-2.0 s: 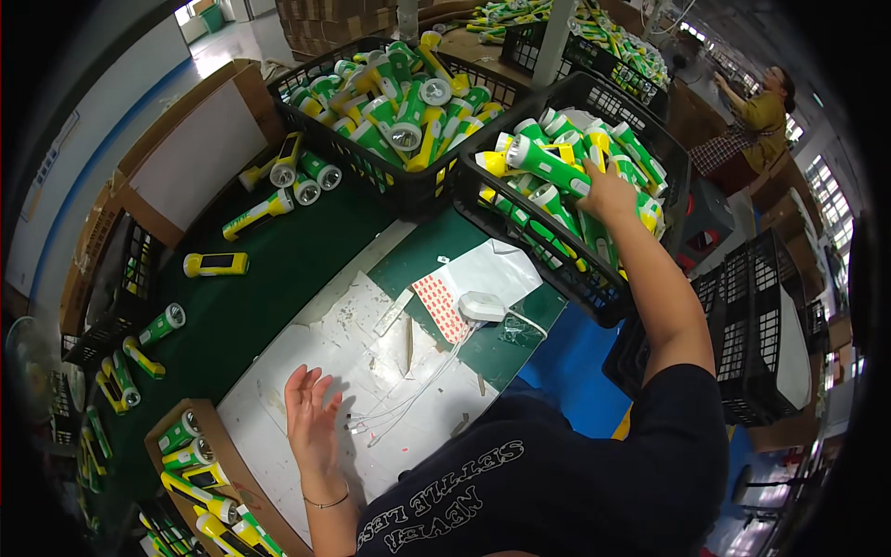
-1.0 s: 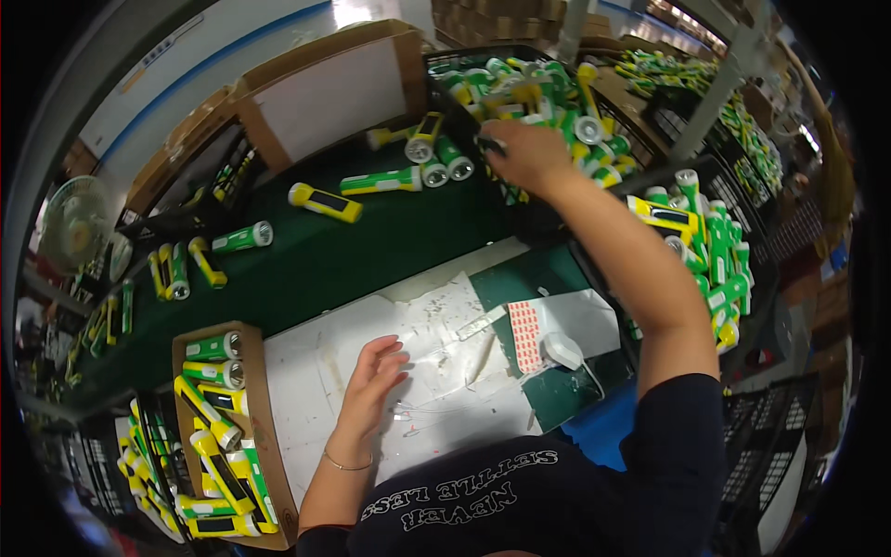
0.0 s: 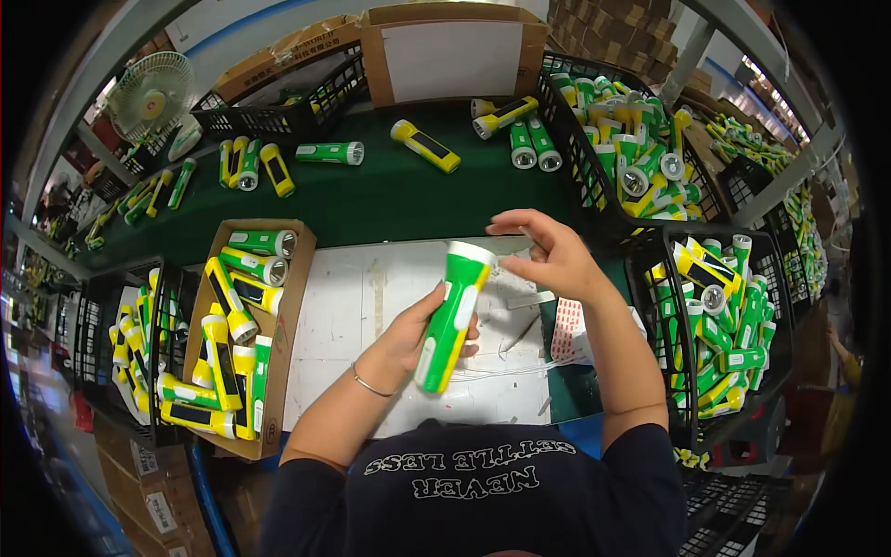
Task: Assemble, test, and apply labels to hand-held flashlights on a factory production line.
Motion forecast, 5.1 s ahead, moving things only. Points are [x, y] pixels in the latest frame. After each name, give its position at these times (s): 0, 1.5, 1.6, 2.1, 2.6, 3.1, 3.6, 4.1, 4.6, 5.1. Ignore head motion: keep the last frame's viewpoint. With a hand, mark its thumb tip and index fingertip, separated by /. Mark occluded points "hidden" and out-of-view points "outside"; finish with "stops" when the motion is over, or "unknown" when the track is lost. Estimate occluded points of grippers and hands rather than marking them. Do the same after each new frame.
green and yellow flashlight: [452, 317] [444, 332] [447, 335] [437, 322] [436, 316] [414, 311] [431, 321] [448, 334] [429, 338] [419, 326]
white multi-head charging cable: [504, 370] hidden hidden hidden hidden [540, 370] [542, 371] [499, 369] [480, 373] [461, 363]
left hand: [437, 285]/[474, 302] [441, 306]/[455, 309] [436, 307]/[455, 311] [416, 299]/[441, 299] [416, 301]/[437, 295] [385, 288]/[413, 283] [427, 301]/[433, 294] [437, 357]/[435, 322] [416, 375]/[413, 340] [428, 356]/[409, 317]
right hand: [512, 273]/[501, 234] [470, 360]/[478, 357] [463, 363]/[474, 361] [456, 368]/[464, 365] [449, 363]/[459, 362] [444, 388]/[442, 372] [436, 351]/[468, 354] [476, 347]/[467, 295] [460, 350]/[452, 305] [448, 346]/[458, 339]

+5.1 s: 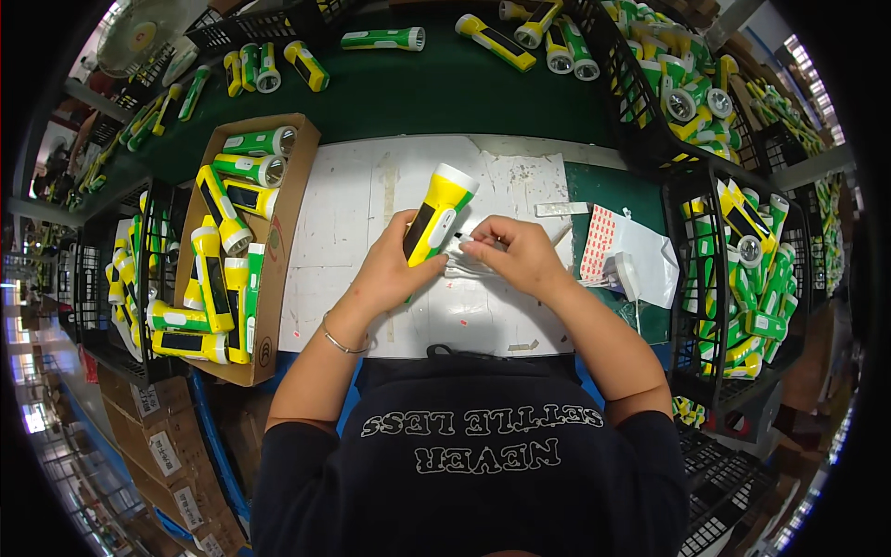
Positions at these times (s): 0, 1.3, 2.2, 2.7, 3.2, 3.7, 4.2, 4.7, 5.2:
green and yellow flashlight: [434, 227] [498, 218] hidden hidden hidden hidden hidden hidden hidden
green and yellow flashlight: [306, 65] [306, 65] [330, 60] [455, 139] [459, 208] [464, 236] [461, 238] [472, 251] [448, 260]
white multi-head charging cable: [480, 273] [514, 268] [514, 268] [514, 268] [511, 281] [585, 288] [577, 289] [521, 282] [501, 283]
left hand: [443, 262]/[423, 218] [432, 218]/[450, 172] [349, 76]/[323, 70] [428, 124]/[462, 140] [442, 177]/[466, 194] [452, 198]/[466, 207] [456, 205]/[466, 196] [449, 273]/[453, 230] [421, 286]/[425, 249]
right hand: [467, 252]/[478, 245] [527, 296]/[540, 254] [741, 279]/[754, 266] [575, 242]/[580, 219] [526, 273]/[529, 261] [479, 283]/[489, 280] [464, 272]/[497, 277] [502, 270]/[495, 204] [489, 285]/[478, 218]

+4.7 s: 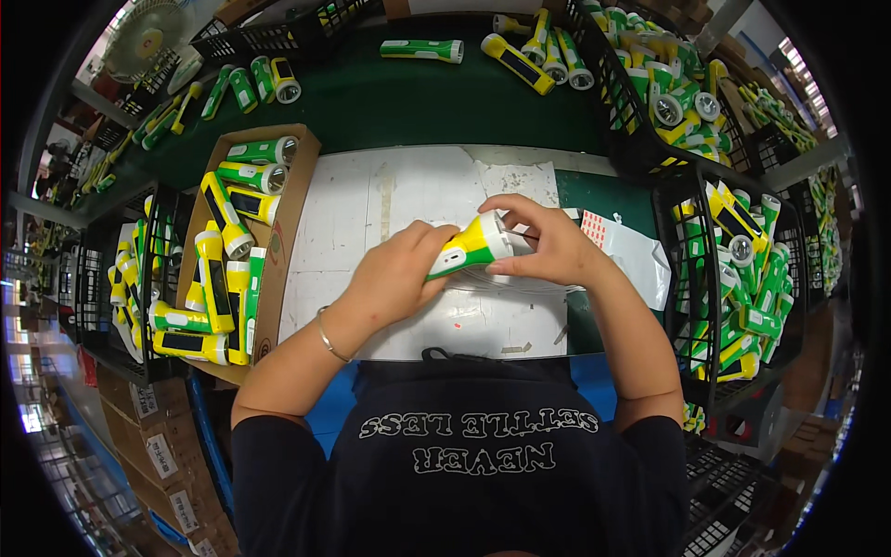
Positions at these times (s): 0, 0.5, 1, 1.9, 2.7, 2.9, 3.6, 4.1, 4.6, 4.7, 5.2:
green and yellow flashlight: [462, 251] [441, 260] [431, 263] [442, 247] [475, 215] [694, 180] [735, 241] stops
green and yellow flashlight: [517, 64] [517, 64] [517, 64] [517, 64] [517, 64] [517, 64] [542, 78] [466, 178] [458, 232] [457, 231] [462, 243]
white multi-head charging cable: [512, 284] [493, 286] [488, 287] [487, 280] [489, 289] [489, 289] [489, 289] [489, 289] [498, 288] [493, 284] [572, 288]
left hand: [443, 276]/[447, 235] [416, 289]/[420, 253] [402, 301]/[400, 261] [454, 271]/[438, 235] [466, 234]/[465, 193] [434, 218]/[443, 173] [433, 214]/[441, 192] [449, 159]/[473, 168] [446, 190]/[476, 218] [445, 192]/[475, 219] [445, 201]/[472, 208]
right hand: [494, 272]/[487, 209] [481, 287]/[470, 223] [485, 287]/[475, 212] [467, 252]/[474, 257] [468, 291]/[480, 258] [666, 249]/[684, 247] [565, 109]/[583, 97] [475, 224]/[512, 213] [501, 275]/[514, 268] [505, 268]/[513, 265] [474, 316]/[486, 314]

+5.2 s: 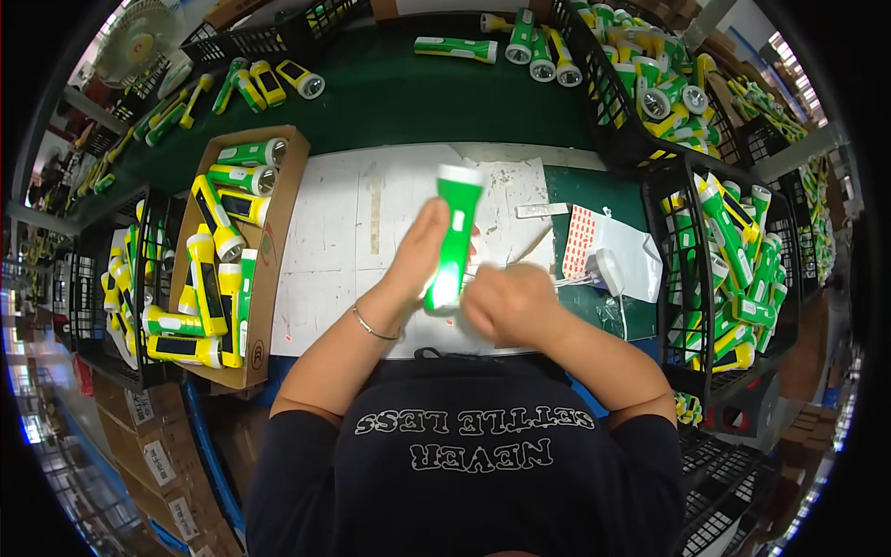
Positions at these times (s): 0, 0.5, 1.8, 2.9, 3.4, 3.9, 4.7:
green and yellow flashlight: [452, 240] [447, 245] [411, 241] [455, 233] [461, 234] [465, 235] [466, 213]
white multi-head charging cable: [564, 283] [486, 280] [459, 273] [487, 291] [492, 294] [491, 294] [572, 287]
left hand: [434, 198]/[461, 205] [460, 223]/[460, 215] [423, 255]/[409, 231] [459, 265]/[443, 221] [462, 268]/[448, 225] [465, 269]/[450, 231] [487, 270]/[480, 201]
right hand: [466, 312]/[478, 309] [477, 250]/[513, 260] [458, 256]/[462, 248] [482, 243]/[485, 279] [484, 249]/[499, 282] [485, 242]/[497, 276] [484, 288]/[491, 244]

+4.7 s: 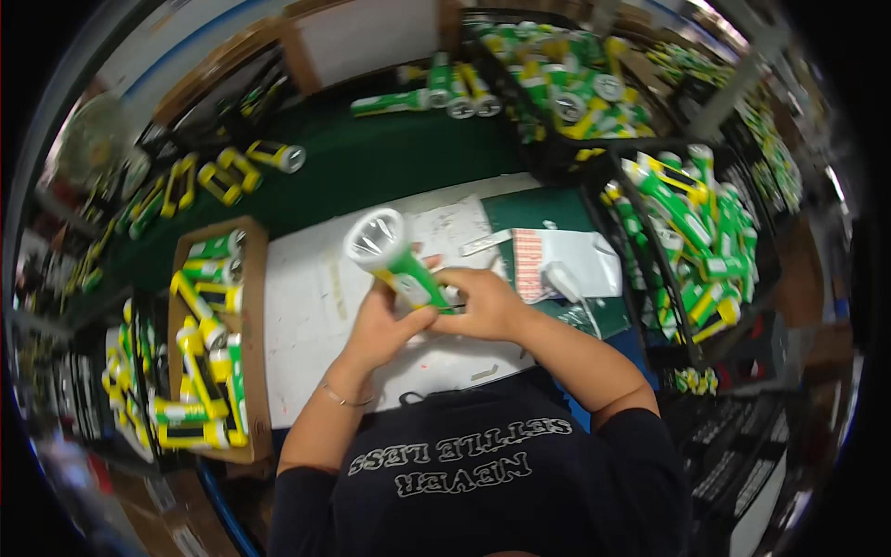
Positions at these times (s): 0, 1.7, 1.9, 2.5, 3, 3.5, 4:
green and yellow flashlight: [404, 267] [667, 252] [671, 245] [669, 240] [457, 316] [449, 314] [442, 310]
left hand: [431, 314]/[412, 254] [411, 309]/[414, 272] [411, 308]/[415, 274] [413, 313]/[415, 278] [454, 351]/[452, 231] [447, 328]/[448, 234] [444, 282]/[427, 224]
right hand: [435, 330]/[432, 289] [632, 283]/[648, 230] [636, 285]/[644, 230] [635, 284]/[635, 234] [462, 376]/[443, 331] [459, 384]/[442, 344] [434, 369]/[437, 340]

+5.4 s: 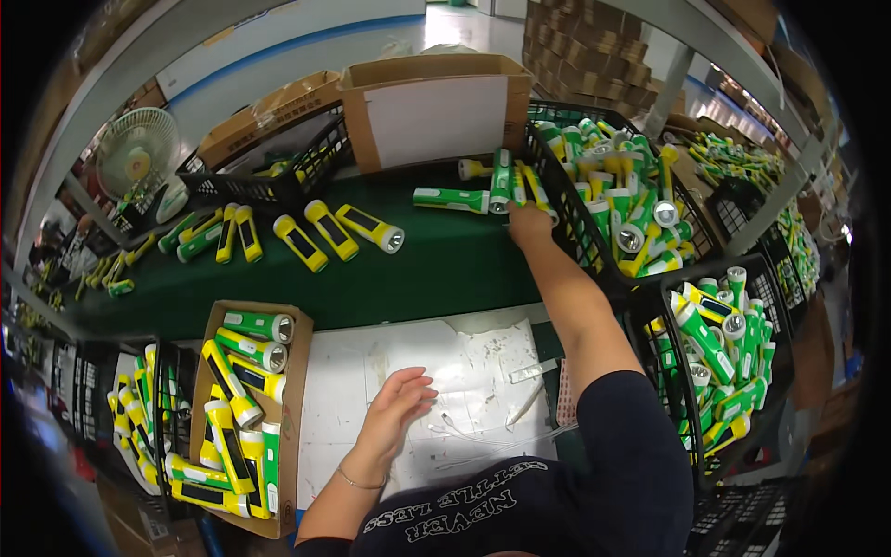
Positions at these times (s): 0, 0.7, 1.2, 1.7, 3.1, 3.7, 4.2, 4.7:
green and yellow flashlight: [518, 191] [500, 305] [459, 419] [450, 415] [482, 461] [476, 460] [485, 454] [458, 431]
white multi-head charging cable: [498, 446] [498, 446] [498, 446] [498, 446] [498, 446] [498, 446] [498, 446] [533, 451]
left hand: [417, 390]/[421, 373] [442, 387]/[422, 349] [446, 389]/[471, 387] [438, 382]/[462, 382] [486, 394]/[493, 378] [490, 404]/[489, 386] [485, 412]/[495, 401] [457, 402]/[463, 396]
right hand: [511, 225]/[512, 206] [515, 323]/[501, 283] outside/[707, 537] unknown

